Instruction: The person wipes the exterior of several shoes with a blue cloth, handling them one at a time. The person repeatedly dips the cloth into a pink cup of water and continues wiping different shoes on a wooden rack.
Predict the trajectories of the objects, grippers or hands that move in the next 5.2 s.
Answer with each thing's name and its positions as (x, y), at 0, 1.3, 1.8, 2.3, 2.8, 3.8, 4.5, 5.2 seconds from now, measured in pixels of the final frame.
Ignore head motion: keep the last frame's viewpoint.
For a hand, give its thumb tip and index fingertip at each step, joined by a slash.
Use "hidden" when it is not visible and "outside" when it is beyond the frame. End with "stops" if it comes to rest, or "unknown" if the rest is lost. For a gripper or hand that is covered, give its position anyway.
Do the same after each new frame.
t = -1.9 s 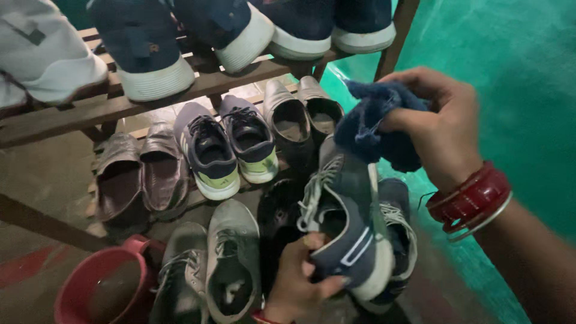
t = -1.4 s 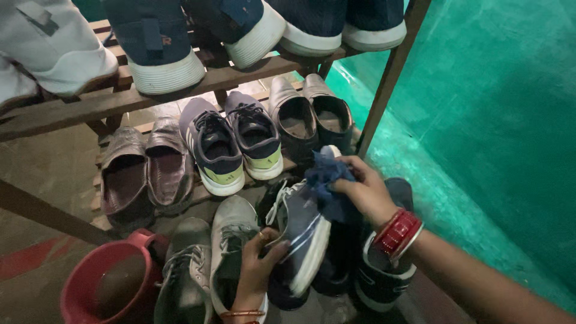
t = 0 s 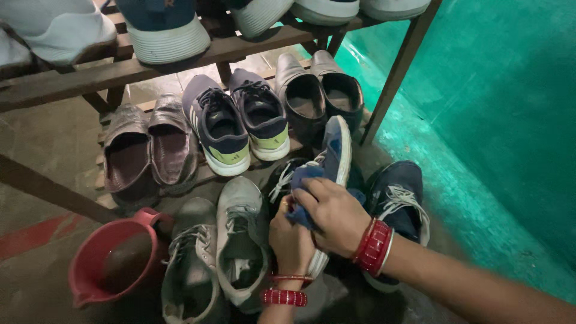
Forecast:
navy sneaker with white laces: (322, 184) (320, 196) (319, 199) (331, 185) (338, 183) (335, 168) (338, 162) (326, 170)
blue cloth: (306, 193) (332, 146) (329, 147) (332, 150) (343, 141) (323, 161) (321, 148) (319, 167)
left hand: (302, 205)/(301, 195) (306, 192)/(305, 195) (307, 177)/(304, 187) (318, 174)/(312, 176) (328, 181)/(321, 179) (310, 189)/(309, 185) (308, 186)/(306, 183) (306, 189)/(307, 179)
right hand: (308, 221)/(298, 188) (343, 164)/(325, 138) (330, 167)/(320, 148) (344, 171)/(327, 138) (356, 151)/(343, 123) (311, 181)/(302, 159) (309, 175)/(301, 159) (326, 202)/(311, 176)

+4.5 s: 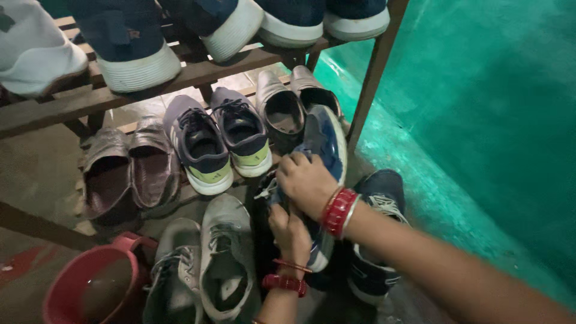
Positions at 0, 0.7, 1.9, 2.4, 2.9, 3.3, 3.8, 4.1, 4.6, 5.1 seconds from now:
navy sneaker with white laces: (320, 176) (308, 183) (287, 176) (299, 191) (301, 194) (306, 196) (302, 194) (299, 200) (300, 199) (271, 196)
blue cloth: (301, 162) (300, 181) (338, 130) (309, 164) (304, 185) (343, 142) (288, 189) (300, 187) (339, 148) (273, 193)
left hand: (291, 200)/(289, 197) (290, 203)/(291, 193) (295, 198)/(291, 195) (299, 200)/(284, 193) (281, 177)/(294, 174) (284, 191)/(293, 194) (264, 180)/(282, 180) (274, 183)/(292, 178) (285, 195)/(299, 189) (287, 210)/(298, 210)
right hand: (292, 189)/(283, 174) (309, 214)/(293, 190) (349, 140)/(339, 110) (312, 184)/(309, 157) (313, 207)/(298, 179) (356, 173)/(340, 144) (296, 198)/(274, 178) (315, 205)/(289, 176) (344, 171)/(339, 154) (288, 206)/(262, 177)

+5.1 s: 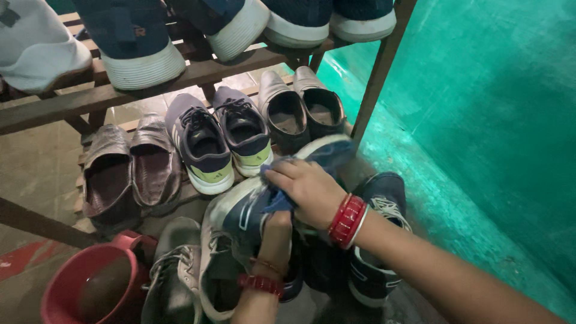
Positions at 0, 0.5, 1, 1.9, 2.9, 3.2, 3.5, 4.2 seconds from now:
navy sneaker with white laces: (275, 191) (285, 198) (272, 196) (271, 197) (275, 187) (279, 194) (277, 192) (284, 185)
blue cloth: (277, 187) (333, 162) (287, 179) (281, 183) (336, 149) (285, 181) (286, 183) (253, 196)
left hand: (290, 205)/(302, 206) (303, 212)/(314, 223) (281, 205)/(286, 199) (282, 201)/(289, 197) (292, 197)/(302, 201) (298, 204)/(305, 206) (261, 207)/(274, 203) (251, 216)/(270, 200)
right hand: (292, 201)/(267, 171) (343, 179)/(338, 151) (301, 200)/(283, 177) (296, 201)/(279, 183) (339, 168)/(334, 136) (305, 201)/(280, 172) (305, 207)/(282, 176) (265, 223)/(242, 194)

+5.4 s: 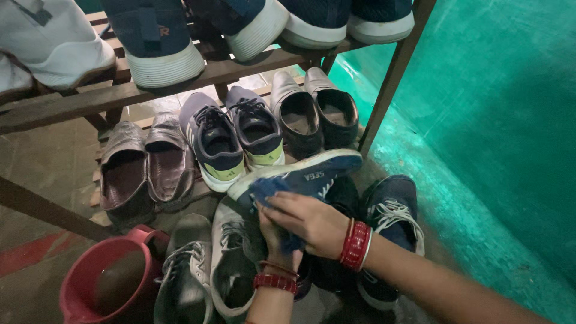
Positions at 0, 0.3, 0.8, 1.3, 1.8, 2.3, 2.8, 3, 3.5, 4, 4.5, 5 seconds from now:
navy sneaker with white laces: (295, 184) (289, 183) (274, 151) (309, 165) (296, 184) (298, 188) (301, 200) (298, 192) (292, 185) (303, 204) (298, 220) (304, 224)
blue cloth: (272, 196) (311, 185) (336, 168) (378, 164) (383, 139) (351, 184) (348, 156) (350, 149) (351, 179) (345, 153) (352, 199) (325, 221)
left hand: (252, 194)/(283, 187) (262, 192)/(277, 178) (272, 161)/(279, 150) (341, 189)/(338, 167) (336, 185)/(337, 170) (332, 182)/(341, 171) (344, 209)/(355, 197) (335, 190)/(343, 178) (326, 174)/(330, 161) (341, 223)/(348, 208) (319, 194)/(328, 198) (289, 191)/(324, 189)
right hand: (292, 230)/(268, 202) (339, 217)/(312, 182) (355, 186)/(342, 146) (360, 173)/(374, 134) (380, 156)/(392, 118) (350, 204)/(351, 162) (341, 163)/(350, 164) (346, 157)/(358, 158) (346, 195)/(350, 162) (338, 169)/(344, 169) (344, 207)/(338, 187) (336, 240)/(305, 203)

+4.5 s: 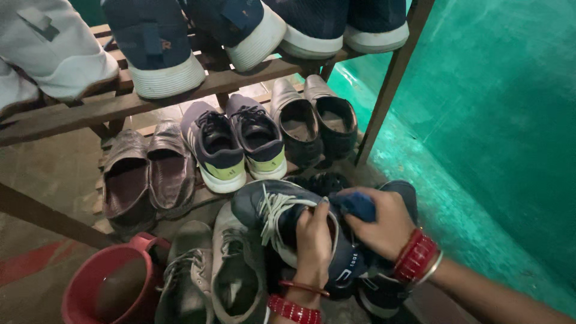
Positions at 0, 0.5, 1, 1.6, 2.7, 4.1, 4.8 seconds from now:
navy sneaker with white laces: (301, 227) (307, 231) (317, 234) (336, 236) (318, 217) (321, 224) (318, 223)
blue cloth: (355, 205) (328, 228) (328, 209) (338, 197) (343, 191) (338, 178) (323, 185)
left hand: (322, 200)/(331, 204) (292, 198)/(327, 196) (298, 213)/(299, 209) (341, 235)/(348, 216) (294, 200)/(302, 210) (301, 212)/(305, 231) (289, 220)/(288, 240)
right hand: (347, 214)/(340, 194) (340, 247)/(308, 210) (336, 220)/(310, 198) (336, 206)/(319, 181) (347, 209)/(329, 189) (344, 185)/(329, 169) (338, 208)/(312, 180)

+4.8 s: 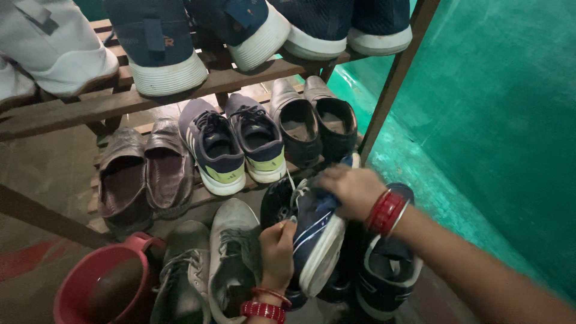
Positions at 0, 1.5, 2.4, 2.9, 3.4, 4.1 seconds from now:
navy sneaker with white laces: (320, 225) (327, 200) (326, 206) (327, 209) (315, 196) (306, 214)
blue cloth: (326, 187) (321, 198) (371, 157) (336, 204) (342, 227) (359, 186)
left hand: (291, 221)/(290, 242) (308, 203)/(306, 196) (313, 212)/(305, 203) (318, 216)/(318, 209) (310, 192)/(311, 197) (319, 212)/(311, 216)
right hand: (340, 210)/(315, 182) (314, 226)/(315, 189) (374, 167)/(372, 147) (336, 228)/(327, 196) (341, 238)/(329, 205) (359, 192)/(358, 172)

